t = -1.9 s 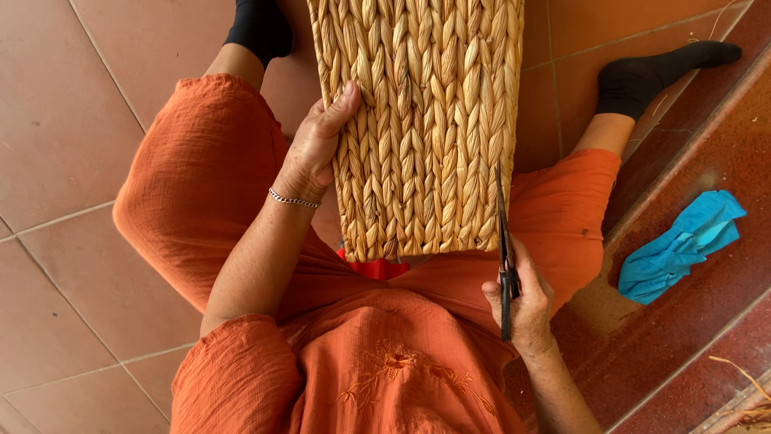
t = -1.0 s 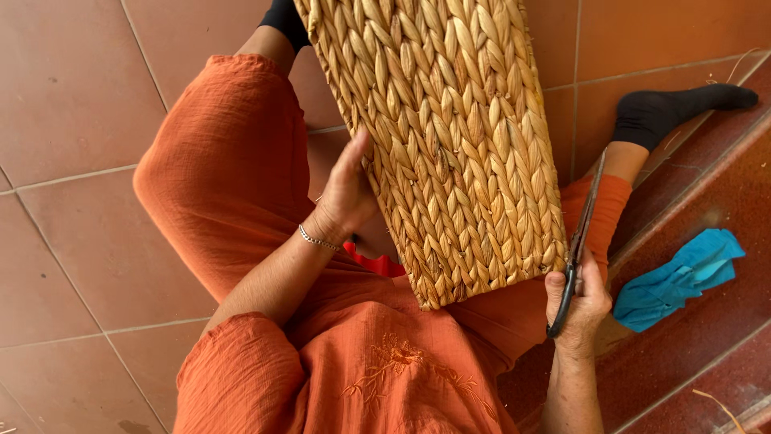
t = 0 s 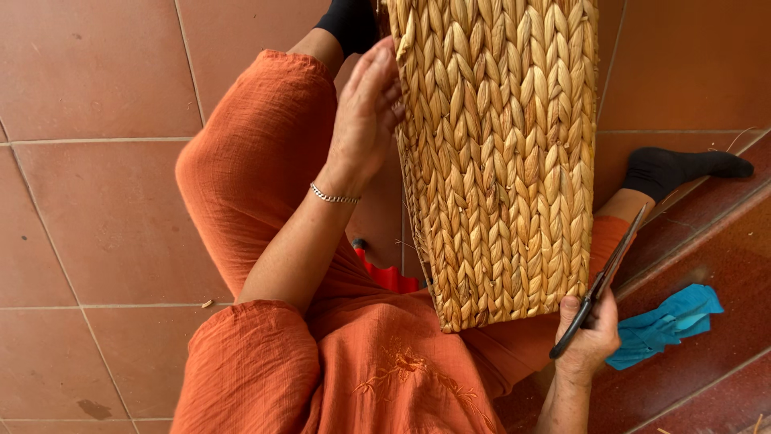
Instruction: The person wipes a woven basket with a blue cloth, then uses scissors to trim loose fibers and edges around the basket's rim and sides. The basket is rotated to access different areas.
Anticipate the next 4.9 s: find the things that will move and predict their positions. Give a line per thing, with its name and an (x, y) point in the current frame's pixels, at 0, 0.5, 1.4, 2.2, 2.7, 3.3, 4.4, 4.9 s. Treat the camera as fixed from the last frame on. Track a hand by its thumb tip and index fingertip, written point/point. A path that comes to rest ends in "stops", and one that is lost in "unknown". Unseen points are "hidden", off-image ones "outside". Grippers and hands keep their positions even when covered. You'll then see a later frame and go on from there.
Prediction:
woven basket: (496, 151) (479, 125) (463, 95) (465, 96) (462, 95) (463, 93) (479, 123) (480, 154)
black-handled scissors: (599, 287) (568, 242) (450, 89) (442, 76) (441, 70) (434, 60) (614, 173) (638, 259)
left hand: (383, 65)/(394, 49) outside outside outside outside outside outside outside
right hand: (568, 294)/(597, 284) (531, 260)/(588, 235) (428, 136)/(464, 76) (425, 122)/(457, 67) (413, 123)/(460, 50) (412, 112)/(457, 41) (582, 194)/(621, 183) (614, 268)/(632, 267)

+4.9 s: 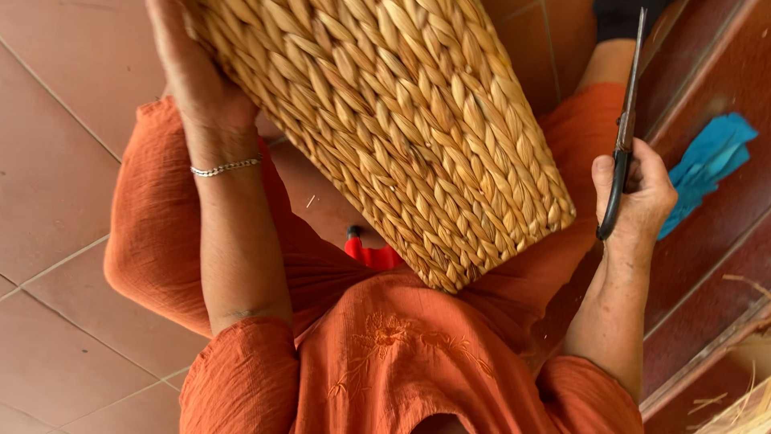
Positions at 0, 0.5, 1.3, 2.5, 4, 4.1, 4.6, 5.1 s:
woven basket: (392, 108) (407, 145) (414, 161) (457, 201) stops
black-handled scissors: (624, 133) (585, 189) (580, 199) (526, 300) (526, 298) (525, 294) (520, 290) (516, 289)
left hand: outside (169, 4)/(199, 15) (118, 7)/(128, 9) (448, 265)/(437, 229) (442, 257)/(436, 231) stops
right hand: (598, 156)/(622, 143) (587, 202)/(577, 193) (584, 204)/(570, 205) (518, 320)/(545, 298) (518, 315)/(547, 293) (520, 312)/(545, 290) (516, 307)/(539, 285) (510, 316)/(533, 283)

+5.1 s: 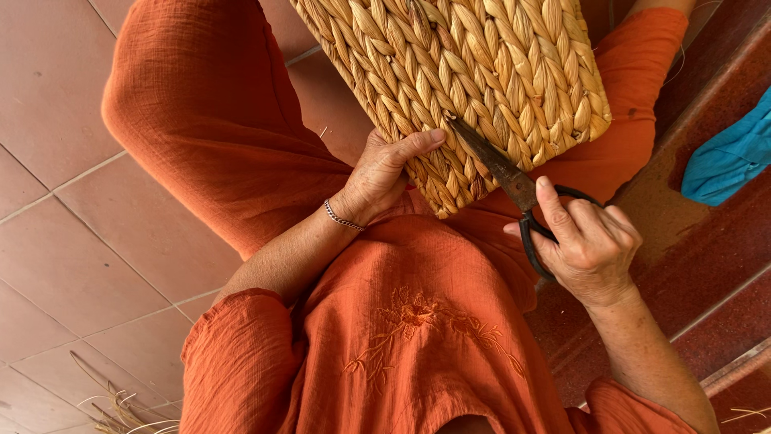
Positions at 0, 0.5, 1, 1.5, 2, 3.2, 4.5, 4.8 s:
woven basket: (458, 72) (458, 72) (458, 71) (457, 70) (460, 88) (442, 17) outside outside
black-handled scissors: (520, 190) (520, 194) (517, 184) (512, 189) (645, 178) (678, 97) (586, 42) (532, 23)
left hand: (434, 136)/(433, 111) (432, 132)/(434, 114) (432, 134)/(433, 115) (433, 132)/(435, 115) (440, 159)/(442, 133) outside outside outside
right hand: (510, 227)/(542, 178) (505, 240)/(541, 181) (504, 214)/(538, 171) (502, 222)/(538, 173) (632, 225)/(628, 173) (683, 132)/(650, 111) (584, 52)/(564, 52) (544, 9)/(519, 13)

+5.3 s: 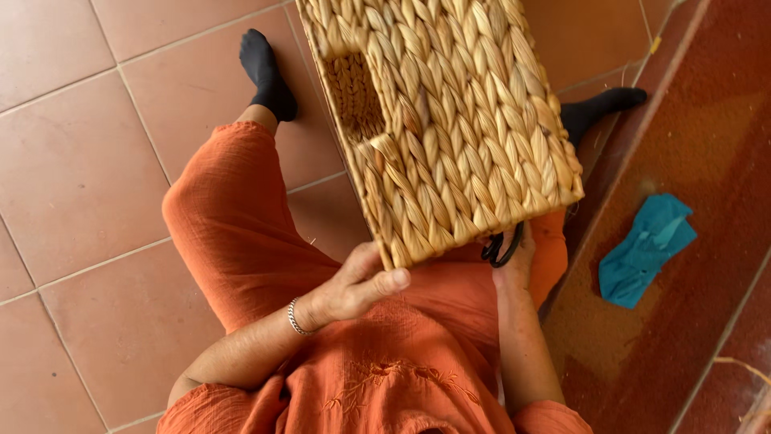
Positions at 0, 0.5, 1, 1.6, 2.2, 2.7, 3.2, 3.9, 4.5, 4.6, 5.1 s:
woven basket: (440, 115) (445, 151) (443, 169) (447, 179) (447, 186) (448, 189) (447, 190) (448, 192) (449, 192) (450, 192) (440, 186)
black-handled scissors: (504, 245) (567, 261) (563, 310) (499, 310) (495, 329) (503, 328) (498, 314) (497, 320) (509, 326) (556, 326) (554, 303)
left hand: (403, 276)/(421, 256) (407, 300)/(394, 241) (370, 211)/(403, 214) (387, 214)/(402, 226) (391, 218)/(400, 228) (394, 242)/(402, 230) (393, 247)/(391, 247) (391, 249)/(400, 237) (390, 248)/(401, 230) (388, 249)/(401, 223) (380, 230)/(395, 228)
right hand: (509, 216)/(506, 213) (557, 272)/(561, 251) (528, 340)/(582, 297) (486, 350)/(520, 296) (485, 376)/(504, 316) (491, 380)/(517, 314) (486, 353)/(515, 305) (484, 357)/(514, 303) (504, 365)/(533, 303) (535, 360)/(565, 303) (526, 328)/(569, 287)

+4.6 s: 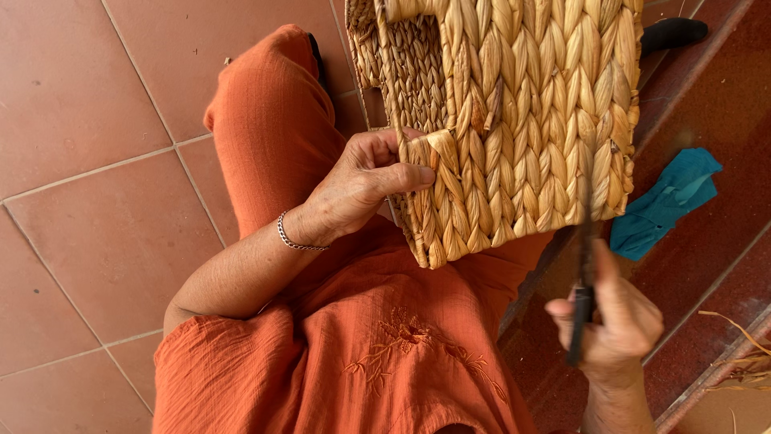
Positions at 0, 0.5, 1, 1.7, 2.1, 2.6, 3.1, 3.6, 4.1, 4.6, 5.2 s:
woven basket: (506, 115) (494, 106) (474, 87) (466, 67) (453, 74) (444, 93) (436, 106) (468, 26) outside (444, 2) (445, 13)
black-handled scissors: (584, 265) (581, 243) (569, 235) (571, 234) (627, 229) (584, 216) (576, 204) (560, 175) (513, 130) (496, 158) (539, 146)
left hand: (426, 174)/(440, 146) (420, 152)/(432, 151) (386, 51)/(402, 50) outside outside outside outside outside outside (372, 88)/(393, 92) (388, 133)/(397, 140)
right hand: (557, 296)/(597, 244) (547, 266)/(600, 229) (535, 262)/(589, 220) (540, 265)/(592, 223) (615, 270)/(604, 225) (584, 240)/(563, 226) (589, 220)/(545, 215) (559, 177)/(538, 154) (498, 134)/(493, 124) (485, 152)/(489, 147) (520, 151)/(528, 137)

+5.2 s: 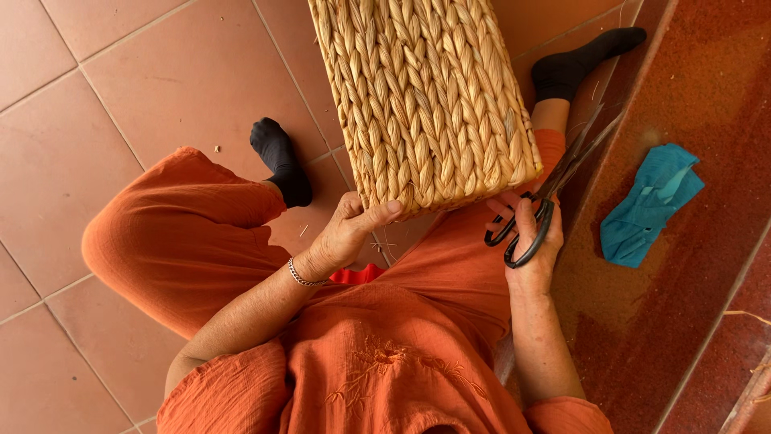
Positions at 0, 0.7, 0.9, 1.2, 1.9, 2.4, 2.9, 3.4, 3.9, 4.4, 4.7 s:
woven basket: (424, 90) (420, 108) (423, 111) (417, 110) (414, 107) (420, 102) (429, 97) (444, 95) (463, 80) (482, 75) (487, 70)
black-handled scissors: (545, 193) (533, 196) (540, 199) (535, 197) (531, 198) (535, 197) (540, 193) (584, 186) (530, 89) (506, 39) (514, 45)
left hand: (389, 207)/(400, 210) (399, 236)/(404, 231) (400, 241)/(403, 236) (400, 241)/(400, 223) (404, 244)/(404, 221) (410, 239)/(409, 219) (418, 237)/(417, 222) (383, 144)/(381, 141) outside outside outside
right hand: (525, 201)/(532, 184) (526, 205)/(516, 203) (534, 209)/(522, 208) (529, 207)/(519, 203) (526, 208)/(514, 207) (532, 205)/(519, 203) (536, 202)/(525, 200) (572, 195)/(572, 184) (508, 136)/(550, 68) (490, 97)/(525, 11) (503, 107)/(533, 22)

